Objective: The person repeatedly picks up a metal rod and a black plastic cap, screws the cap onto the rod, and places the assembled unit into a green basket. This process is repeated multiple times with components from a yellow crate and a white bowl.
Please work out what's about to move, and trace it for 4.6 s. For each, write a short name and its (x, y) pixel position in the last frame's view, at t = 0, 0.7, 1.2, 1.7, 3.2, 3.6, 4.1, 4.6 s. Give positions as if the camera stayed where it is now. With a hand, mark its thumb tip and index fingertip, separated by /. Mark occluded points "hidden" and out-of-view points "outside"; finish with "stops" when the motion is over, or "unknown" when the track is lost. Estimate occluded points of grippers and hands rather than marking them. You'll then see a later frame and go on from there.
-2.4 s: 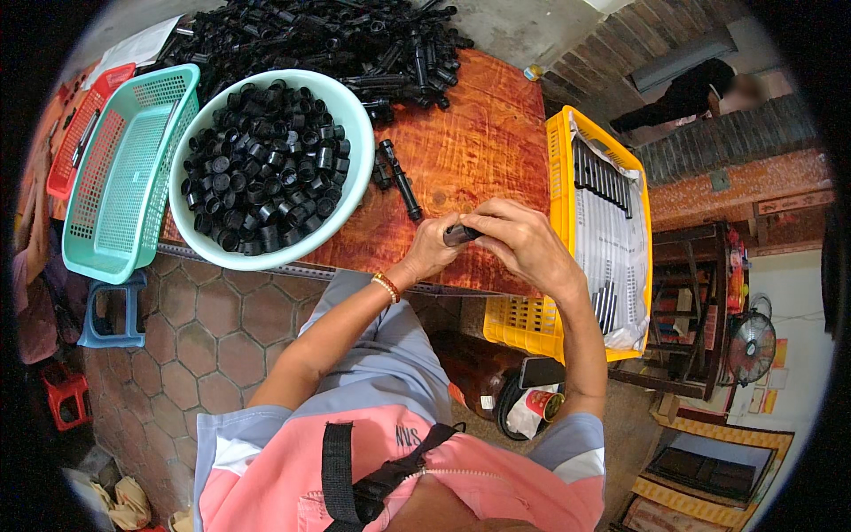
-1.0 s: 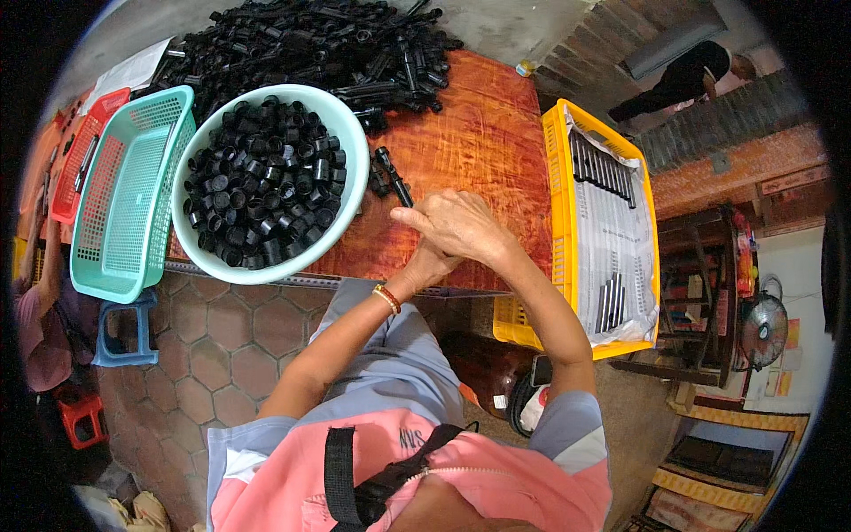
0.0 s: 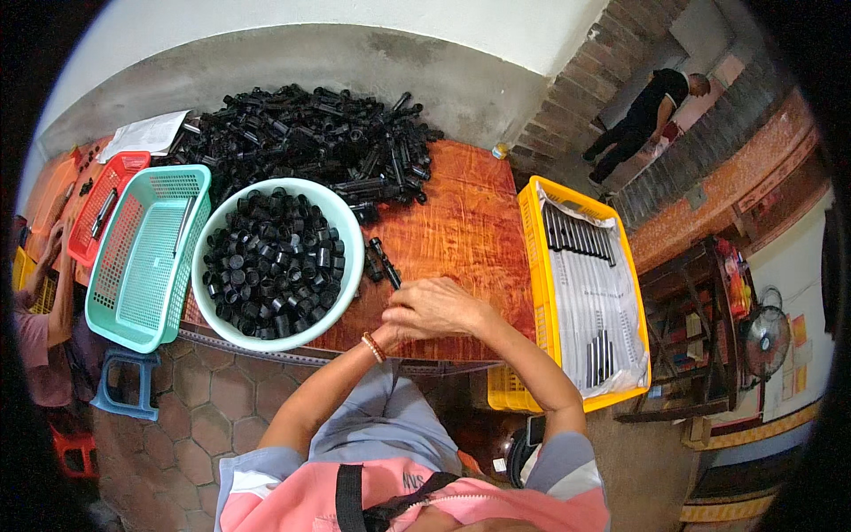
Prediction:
capped metal tube assembly: hidden hidden (445, 322) (129, 267) (175, 233) (197, 236) stops
right hand: (390, 317)/(403, 309) (385, 311)/(407, 304) (432, 251)/(400, 254) (459, 309)/(467, 297) (451, 314)/(463, 300) (449, 314)/(462, 300) (510, 309)/(517, 299) (558, 364)/(563, 357)

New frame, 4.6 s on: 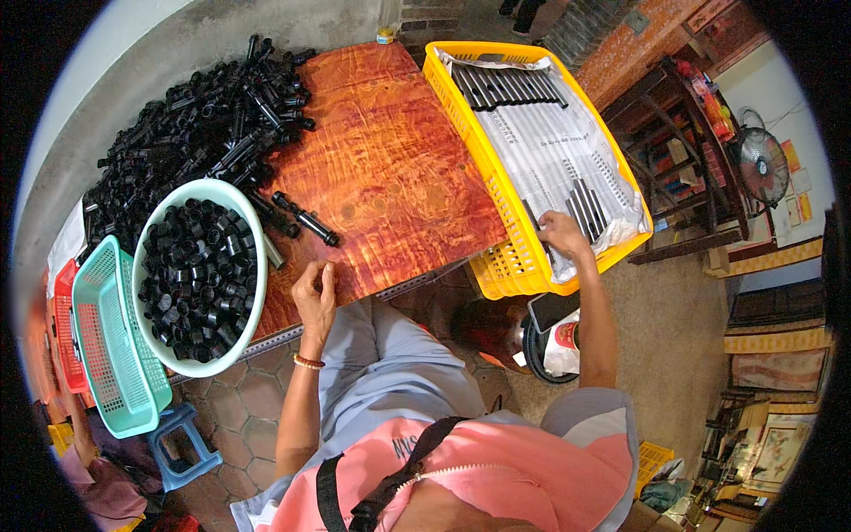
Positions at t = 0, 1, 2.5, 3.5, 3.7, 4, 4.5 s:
metal tube with oval slot: (536, 227) (423, 231) (311, 278) (336, 273) (346, 279) stops
black plastic rod insert: (306, 219) (306, 219) (361, 290) (385, 316) (402, 340) (404, 346) (399, 346)
left hand: (328, 263)/(330, 268) (359, 280)/(358, 261) (325, 260)/(327, 251) (337, 244)/(346, 257) (350, 253)/(363, 269) (349, 255)/(362, 274) (353, 260)/(361, 280)
right hand: (541, 233)/(544, 223) (439, 248)/(447, 212) (388, 324)/(389, 300) (389, 316)/(386, 332) (389, 315)/(382, 329) (390, 323)/(379, 331) (389, 324)/(384, 340)

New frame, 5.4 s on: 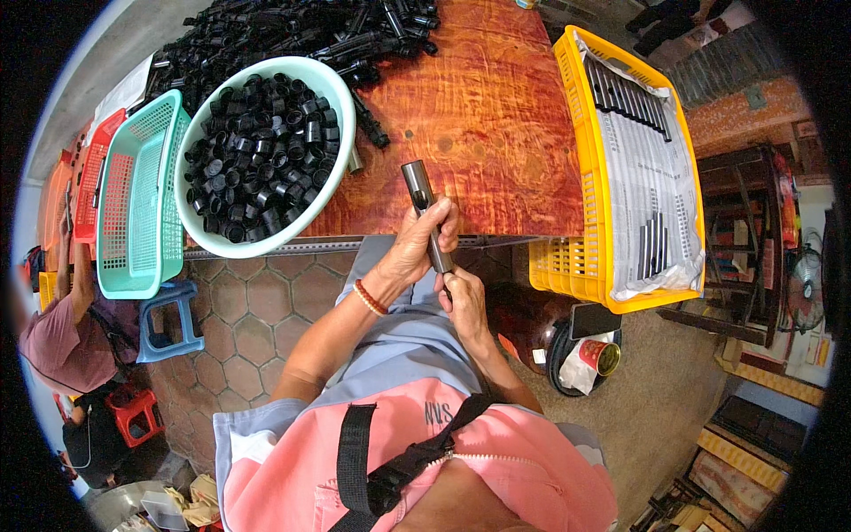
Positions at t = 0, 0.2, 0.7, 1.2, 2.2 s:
metal tube with oval slot: (428, 217) (429, 218) (418, 184) (403, 193) (433, 186)
black plastic rod insert: (447, 291) (451, 284) (463, 264) (458, 257) (489, 259)
left hand: (445, 199)/(441, 219) (440, 196)/(440, 219) (401, 152)/(434, 170) (415, 163)/(410, 190) (450, 156)/(438, 185)
right hand: (448, 276)/(440, 291) (447, 273)/(442, 283) (451, 275)/(461, 269) (458, 266)/(474, 267) (524, 240)/(508, 202)

